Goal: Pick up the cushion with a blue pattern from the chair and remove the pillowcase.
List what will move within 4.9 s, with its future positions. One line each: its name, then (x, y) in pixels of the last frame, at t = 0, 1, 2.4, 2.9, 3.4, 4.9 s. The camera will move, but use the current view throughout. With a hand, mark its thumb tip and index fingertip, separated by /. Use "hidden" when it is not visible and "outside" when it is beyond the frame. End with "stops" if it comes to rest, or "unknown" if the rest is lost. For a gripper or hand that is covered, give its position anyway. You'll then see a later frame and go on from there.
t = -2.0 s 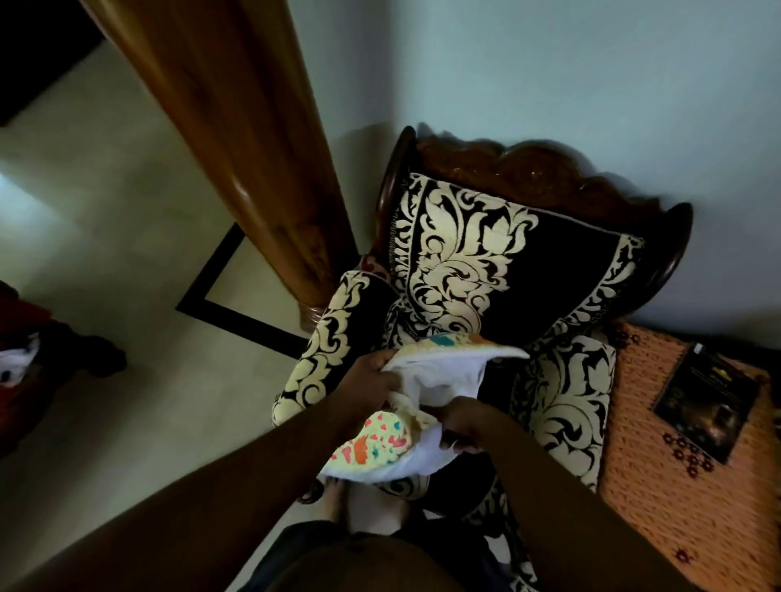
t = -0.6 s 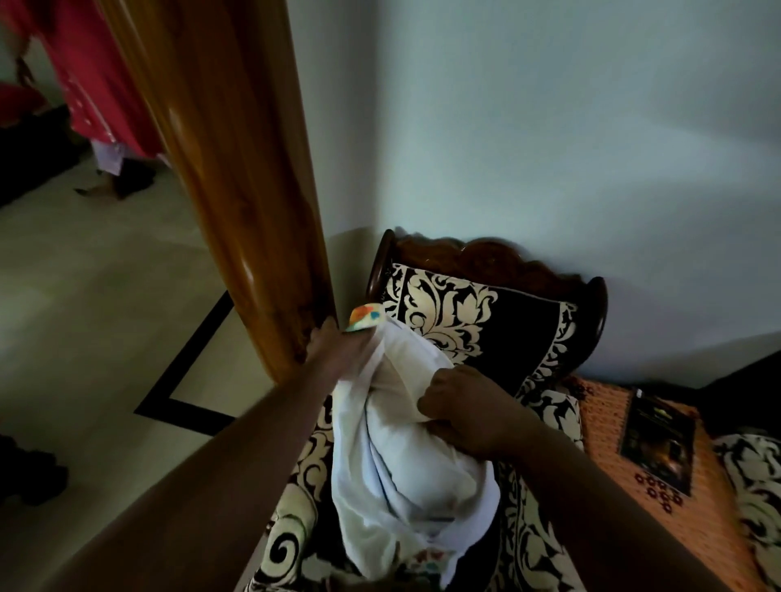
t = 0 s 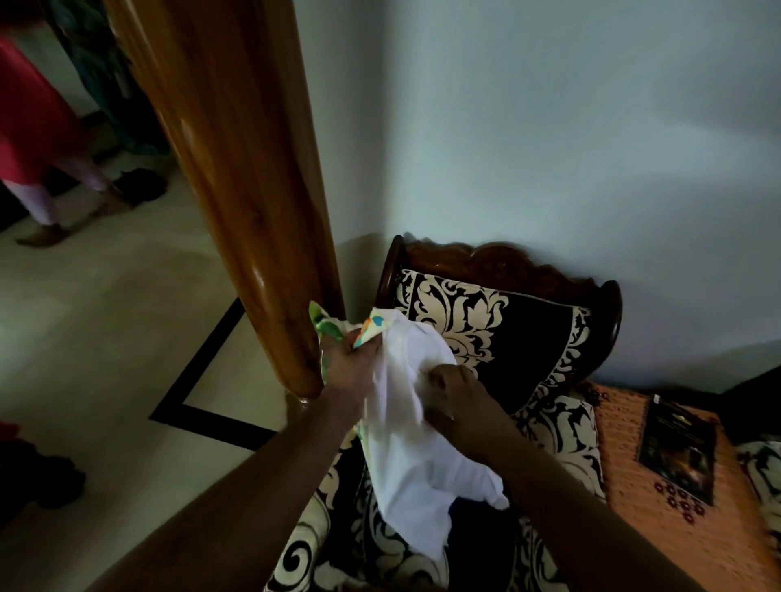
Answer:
multicolored printed pillowcase with white back: (397, 433) (377, 467) (394, 431) (396, 398) (411, 448) (420, 444)
white pillow core: (427, 409) (423, 427) (462, 399) (526, 358) (497, 387) (510, 395)
left hand: (383, 333)/(382, 335) (299, 349)/(310, 362) (289, 334)/(285, 336) (287, 335)/(285, 344) (365, 319)/(362, 328) (386, 386)/(382, 394)
right hand: (427, 410)/(434, 380) (434, 374)/(453, 385) (484, 357)/(498, 328) (591, 312)/(621, 290) (528, 338)/(561, 304) (458, 401)/(460, 380)

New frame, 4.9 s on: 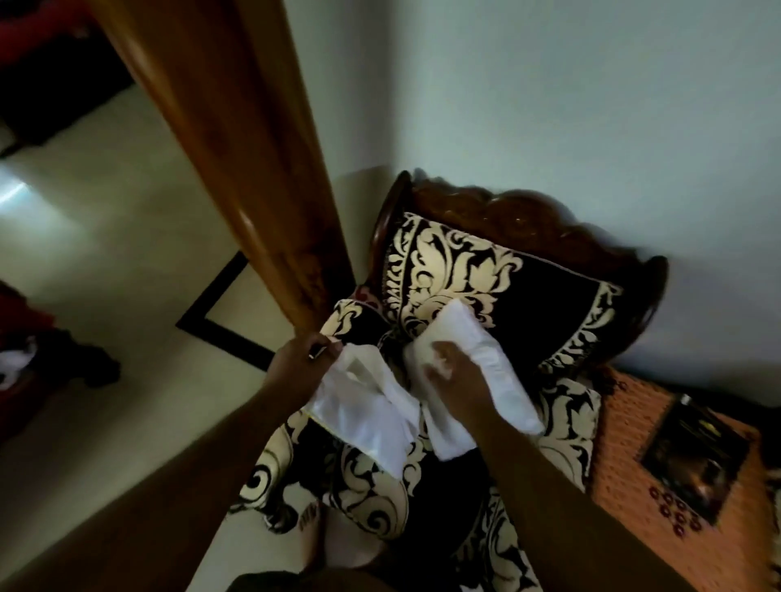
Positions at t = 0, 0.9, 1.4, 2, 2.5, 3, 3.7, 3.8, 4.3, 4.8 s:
multicolored printed pillowcase with white back: (364, 409) outside outside outside hidden hidden hidden hidden outside hidden
left hand: (338, 343)/(334, 349) outside outside outside unknown
right hand: (423, 370)/(433, 347) (96, 511)/(115, 507) outside outside unknown

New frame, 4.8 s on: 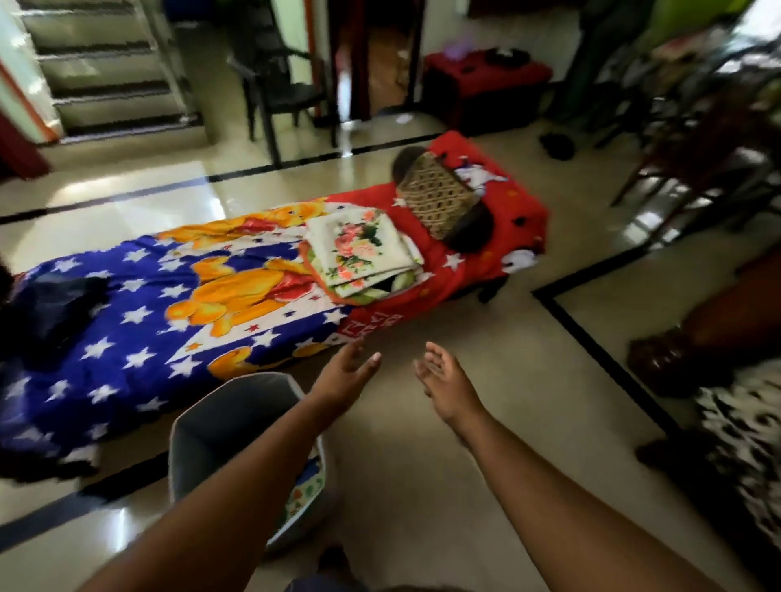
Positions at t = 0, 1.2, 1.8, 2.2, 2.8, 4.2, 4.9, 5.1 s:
left hand: (383, 356)/(367, 339) outside unknown

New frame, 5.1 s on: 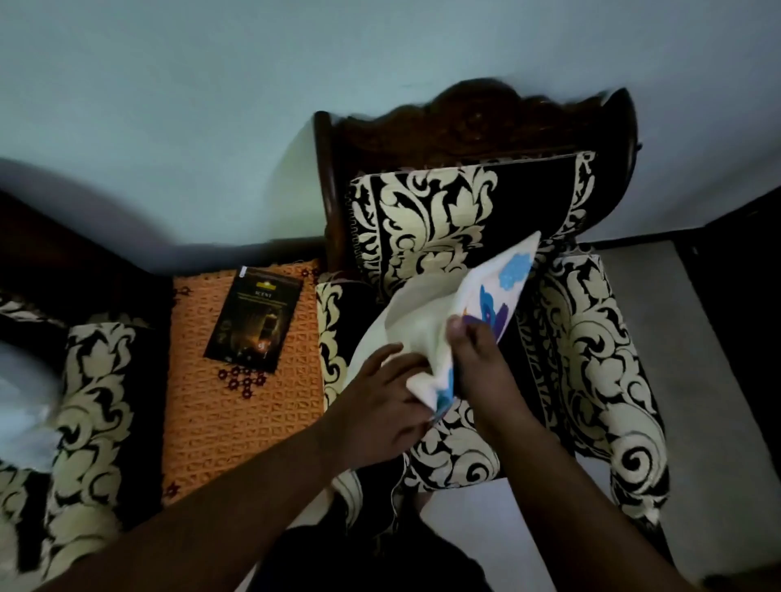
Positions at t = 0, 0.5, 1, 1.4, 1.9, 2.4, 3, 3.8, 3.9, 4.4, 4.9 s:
white pillow core: (24, 409) (24, 409) (24, 409) (24, 409) (369, 410) (410, 441) (401, 432) (423, 420) (424, 421) (414, 422) (456, 412)
blue elephant and bird pillowcase: (445, 330) (419, 392) (406, 388) (395, 402) (411, 389) (376, 462) (364, 467) (364, 468) (365, 467) (320, 367) (318, 362)
left hand: (430, 419)/(428, 415) (386, 423)/(376, 399) (389, 417)/(360, 426) (332, 376)/(320, 399) (334, 375)/(323, 392) (345, 460)/(324, 465) (406, 412)/(397, 343) (404, 462)/(386, 381) (410, 472)/(402, 392) (226, 307)/(249, 305) (141, 261)/(169, 271)
right hand: (449, 323)/(443, 332) (436, 417)/(437, 385) (437, 430)/(433, 398) (433, 481)/(437, 466) (356, 505)/(358, 493) (422, 399)/(482, 372) (435, 388)/(468, 364) (372, 376)/(424, 380) (404, 373)/(444, 376) (414, 365)/(411, 369) (441, 329)/(460, 292)

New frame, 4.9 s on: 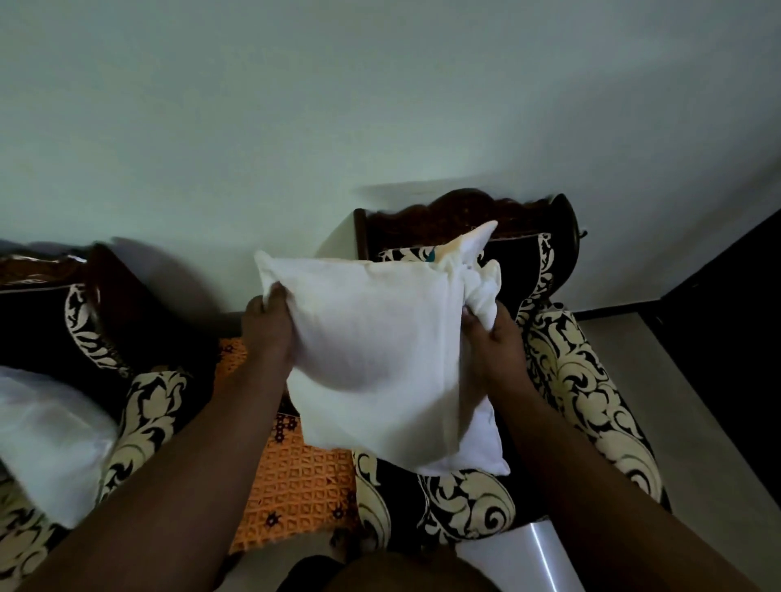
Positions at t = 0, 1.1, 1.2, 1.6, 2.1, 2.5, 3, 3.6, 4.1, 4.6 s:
white pillow core: (476, 366) (467, 350) (469, 350) (471, 339) (466, 318) (481, 318) (498, 314) (483, 314) (465, 323) (527, 359)
blue elephant and bird pillowcase: (372, 360) (361, 383) (360, 382) (377, 389) (422, 395) (458, 395) (556, 376) (527, 383) (586, 459) (512, 476)
left hand: (275, 281)/(277, 296) (347, 289)/(341, 296) (344, 294)/(337, 301) (382, 274)/(375, 256) (399, 234)/(398, 254) (394, 231)/(377, 216) (490, 280)/(476, 257) (390, 231)/(380, 239) (432, 260)/(414, 260) (500, 406)/(489, 365)
right hand: (463, 310)/(472, 292) (503, 321)/(507, 309) (503, 321)/(508, 307) (493, 299)/(503, 295) (508, 362)/(532, 314) (556, 313)/(555, 313) (530, 297)/(546, 267) (597, 360)/(598, 376) (559, 394)/(556, 411) (499, 399)/(509, 421)

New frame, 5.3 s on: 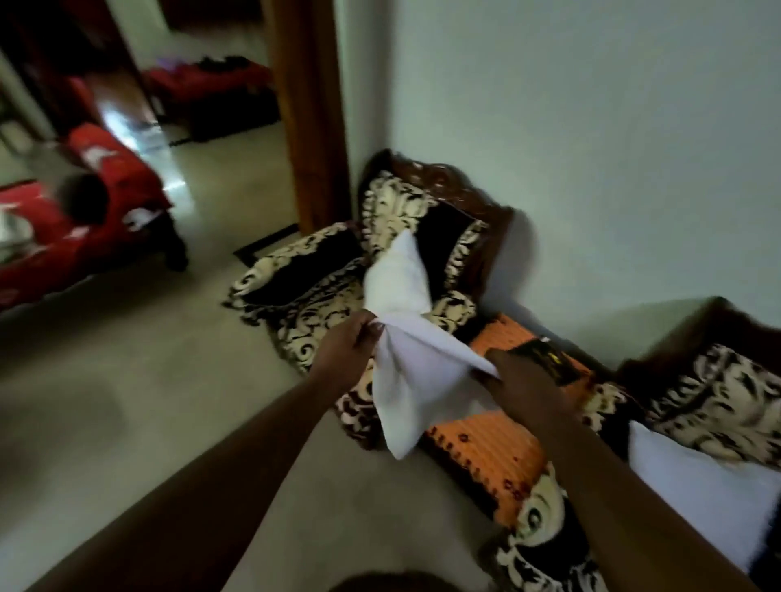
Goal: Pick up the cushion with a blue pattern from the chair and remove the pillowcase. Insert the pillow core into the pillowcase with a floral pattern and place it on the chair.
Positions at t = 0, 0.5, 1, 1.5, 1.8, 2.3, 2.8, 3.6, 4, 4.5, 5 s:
blue elephant and bird pillowcase: (417, 376) (206, 388) (119, 392) outside outside outside outside outside outside outside outside
left hand: (379, 324)/(377, 330) (38, 409)/(27, 372) outside outside outside outside outside outside outside outside outside
right hand: (473, 370)/(482, 367) (173, 309)/(176, 306) outside outside outside outside outside outside outside outside outside

